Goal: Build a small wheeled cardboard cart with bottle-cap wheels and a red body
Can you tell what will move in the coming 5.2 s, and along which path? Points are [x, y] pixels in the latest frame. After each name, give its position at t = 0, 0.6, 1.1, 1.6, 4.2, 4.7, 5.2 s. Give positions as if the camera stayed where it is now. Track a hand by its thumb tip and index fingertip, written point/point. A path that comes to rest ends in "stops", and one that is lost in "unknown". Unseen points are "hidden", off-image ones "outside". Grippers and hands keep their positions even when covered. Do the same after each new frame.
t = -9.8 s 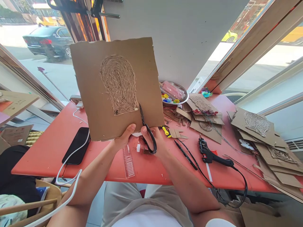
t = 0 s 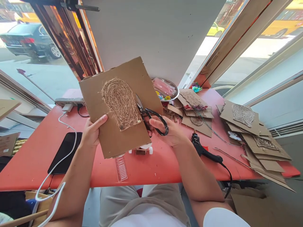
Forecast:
cardboard sheet with twine design: [121, 104] [119, 104] [119, 103] [118, 101] [114, 102] stops
black scissors: [150, 116] [150, 116] [150, 115] [145, 115] hidden [142, 106] [144, 105]
left hand: [110, 115]/[106, 113] [111, 117]/[107, 107] [113, 117]/[109, 107] [112, 116]/[107, 107] [110, 116]/[108, 106] [109, 116]/[108, 107] [110, 116]/[106, 111]
right hand: [147, 117]/[151, 129] [142, 113]/[148, 125] [143, 111]/[150, 124] [142, 115]/[150, 125] unknown

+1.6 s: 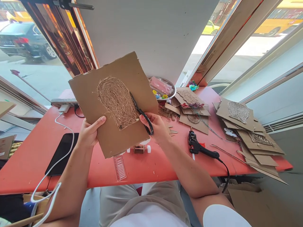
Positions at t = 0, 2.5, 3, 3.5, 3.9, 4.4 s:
cardboard sheet with twine design: [115, 101] [111, 101] [109, 99] [110, 101] [111, 100] [121, 106]
black scissors: [142, 114] hidden [139, 105] [141, 104] [142, 103] [147, 107]
left hand: [109, 116]/[104, 107] [107, 116]/[105, 106] [106, 116]/[105, 107] [107, 116]/[103, 111] [100, 117]/[101, 104] [112, 121]/[112, 104]

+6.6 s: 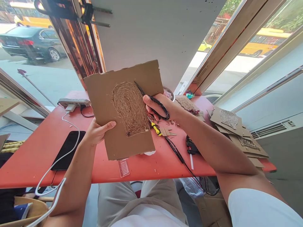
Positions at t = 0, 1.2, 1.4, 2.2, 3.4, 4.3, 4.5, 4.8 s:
cardboard sheet with twine design: [125, 107] [124, 69] [115, 82] [123, 90] [124, 86] [128, 89] stops
black scissors: [151, 102] [147, 88] [137, 96] [148, 103] [154, 99] [159, 100] [163, 101] [165, 101]
left hand: [117, 121]/[113, 109] [100, 120]/[115, 105] [111, 110]/[107, 109] [116, 114]/[109, 113] [118, 116]/[109, 113] [120, 118]/[110, 114] [119, 119]/[110, 114] [117, 119]/[109, 107]
right hand: [130, 97]/[152, 111] [139, 67]/[141, 93] [128, 77]/[132, 100] [137, 87]/[138, 106] [145, 82]/[146, 105] [146, 90]/[157, 110] [147, 90]/[157, 111] [154, 94]/[164, 113]

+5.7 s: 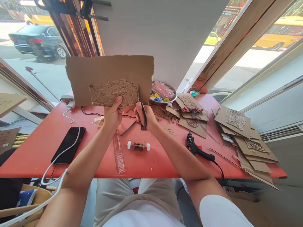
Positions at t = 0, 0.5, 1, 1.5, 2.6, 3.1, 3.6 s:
cardboard sheet with twine design: [110, 80] [114, 87] [116, 84] [115, 80] [119, 86] [117, 82] [119, 84]
black scissors: [143, 111] [145, 111] [148, 112] [152, 115] [155, 125] [153, 123] [154, 122]
left hand: [121, 95]/[113, 91] [123, 102]/[114, 94] [125, 105]/[115, 90] [130, 108]/[117, 91] [128, 115]/[121, 96] [129, 118]/[121, 104] [127, 116]/[121, 95]
right hand: [130, 97]/[135, 116] [131, 101]/[143, 118] [133, 105]/[148, 119] [138, 110]/[154, 121] [141, 121]/[151, 132] [137, 120]/[153, 127] [141, 118]/[152, 124]

